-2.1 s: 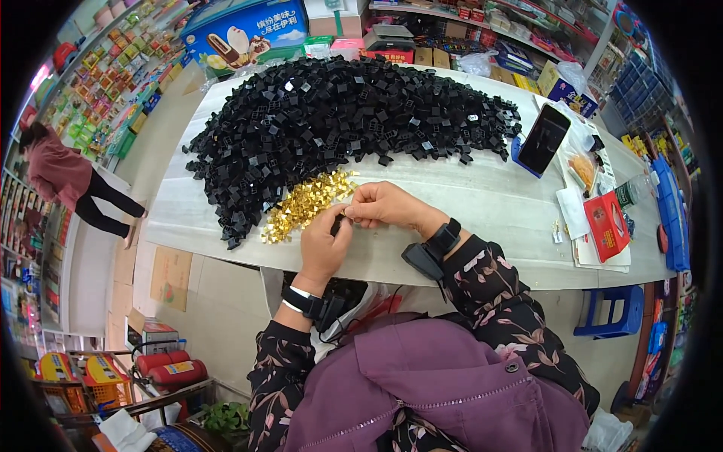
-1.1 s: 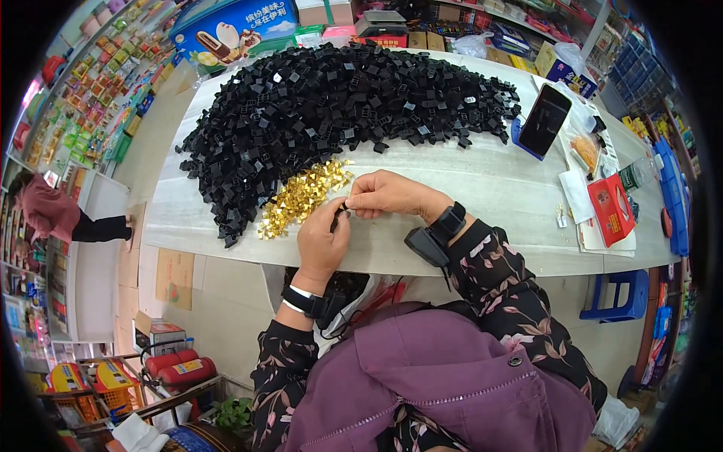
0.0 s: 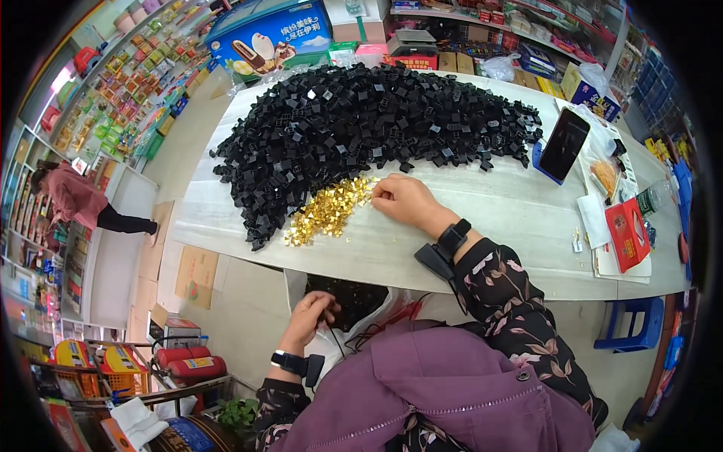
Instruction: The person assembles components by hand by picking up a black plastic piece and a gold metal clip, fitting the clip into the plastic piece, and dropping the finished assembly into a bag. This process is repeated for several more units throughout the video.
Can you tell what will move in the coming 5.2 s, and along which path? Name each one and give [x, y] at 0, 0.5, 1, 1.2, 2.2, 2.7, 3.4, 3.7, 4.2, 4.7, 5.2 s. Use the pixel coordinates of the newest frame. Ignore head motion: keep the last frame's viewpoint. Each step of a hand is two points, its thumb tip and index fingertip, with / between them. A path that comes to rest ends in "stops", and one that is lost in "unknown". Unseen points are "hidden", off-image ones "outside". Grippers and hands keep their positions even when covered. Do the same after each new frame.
black plastic piece: hidden hidden hidden hidden [368, 209] [372, 208] [359, 200] [353, 200] [360, 202] [358, 200] [365, 202]
left hand: [327, 295]/[333, 293] [342, 222]/[342, 213] [344, 177]/[341, 177] [344, 176]/[341, 176] [375, 214]/[376, 197] [372, 216]/[374, 201] [364, 205]/[365, 192] [358, 203]/[357, 191] [365, 204]/[355, 195] [367, 203]/[365, 195] [373, 206]/[371, 198]
right hand: [377, 201]/[379, 198] [373, 194]/[379, 190] [385, 191]/[382, 186] [386, 190]/[382, 186] [383, 198]/[379, 194] [380, 203]/[379, 199] [377, 189]/[375, 185] [373, 190]/[376, 183] [378, 195]/[380, 188] [383, 186]/[387, 185] [387, 182]/[389, 182]

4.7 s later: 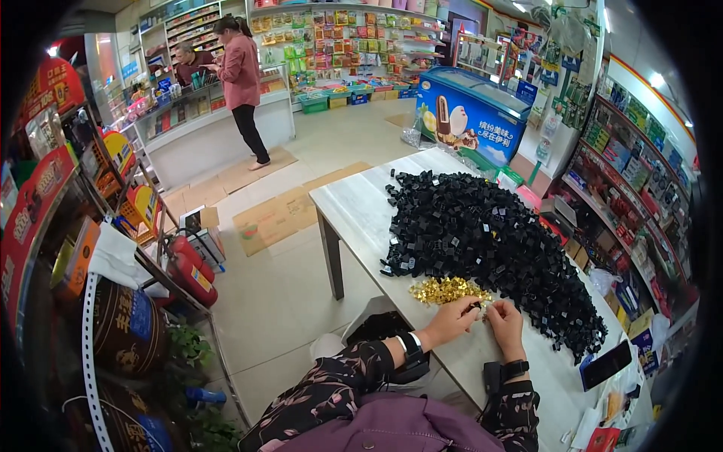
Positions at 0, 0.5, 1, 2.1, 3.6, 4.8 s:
left hand: [480, 312]/[480, 305] [480, 317]/[481, 311] [479, 320]/[482, 311] [476, 322]/[482, 314] [468, 315]/[477, 309] [487, 275]/[486, 273]

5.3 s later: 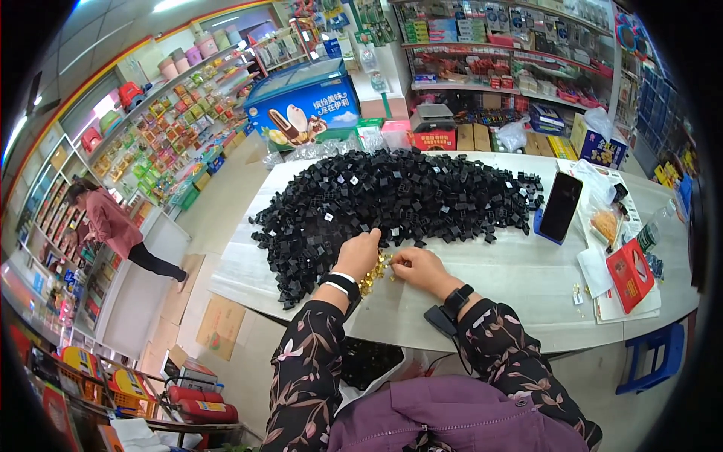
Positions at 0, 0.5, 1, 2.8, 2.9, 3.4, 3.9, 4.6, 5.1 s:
black plastic piece: hidden hidden hidden [396, 261] [383, 267] [380, 282] [381, 286] [380, 291] [378, 295]
left hand: [372, 244]/[372, 240] [371, 245]/[370, 243] [372, 248]/[371, 248] [397, 270]/[398, 271] [385, 275]/[388, 272] [383, 289]/[386, 280] [383, 293]/[386, 285] [385, 296]/[385, 287] [385, 299]/[388, 288]
right hand: [397, 268]/[397, 265] [399, 267]/[400, 261] [401, 264]/[398, 259] [407, 259]/[404, 256] [393, 264]/[390, 262] [393, 283]/[390, 279] [389, 285]/[384, 282] [386, 283]/[385, 282] [386, 291]/[394, 295]

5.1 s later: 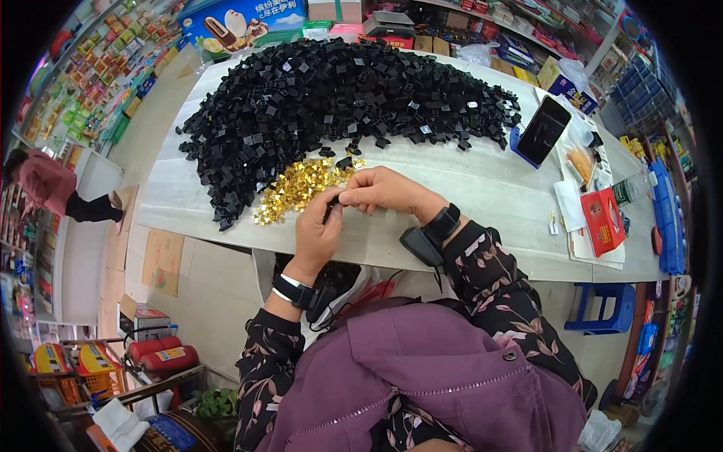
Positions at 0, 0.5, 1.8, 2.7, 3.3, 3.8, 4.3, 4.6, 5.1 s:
black plastic piece: [333, 201] [315, 193] [338, 201] hidden hidden hidden hidden hidden hidden
gold metal clip: hidden hidden hidden hidden hidden [349, 173] [350, 173] [344, 184] [345, 190]
left hand: [341, 206]/[344, 193] [329, 195]/[322, 182] [342, 202]/[343, 187] [338, 167]/[331, 156] [325, 187]/[329, 177] [342, 196]/[342, 184] stops
right hand: [343, 196]/[351, 201] [353, 185]/[356, 176] [345, 193]/[354, 199] [360, 170]/[361, 165] [364, 178]/[362, 174] [355, 180]/[358, 177] [354, 173]/[358, 177] [350, 175]/[351, 183] [348, 189]/[356, 195]

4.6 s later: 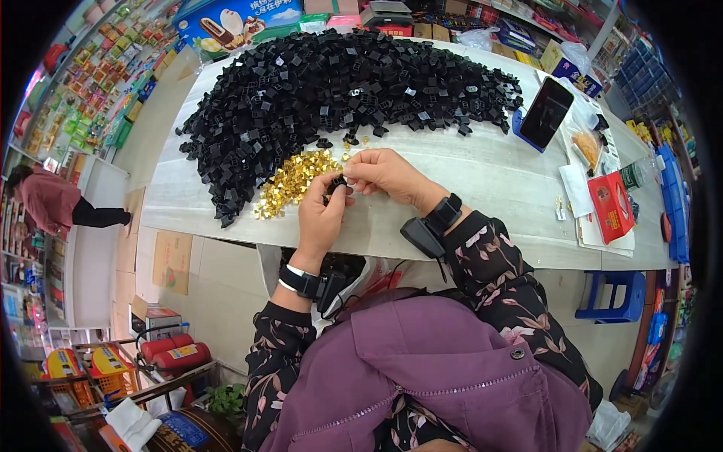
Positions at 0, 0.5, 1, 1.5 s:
black plastic piece: [338, 183] [338, 186] [318, 178] [322, 188]
left hand: [342, 187]/[342, 176] [342, 190]/[344, 178] [321, 183]/[321, 170] [336, 184]/[331, 171]
right hand: [347, 166]/[349, 174] [346, 181]/[355, 186] [351, 169]/[357, 170] [355, 168]/[355, 165]

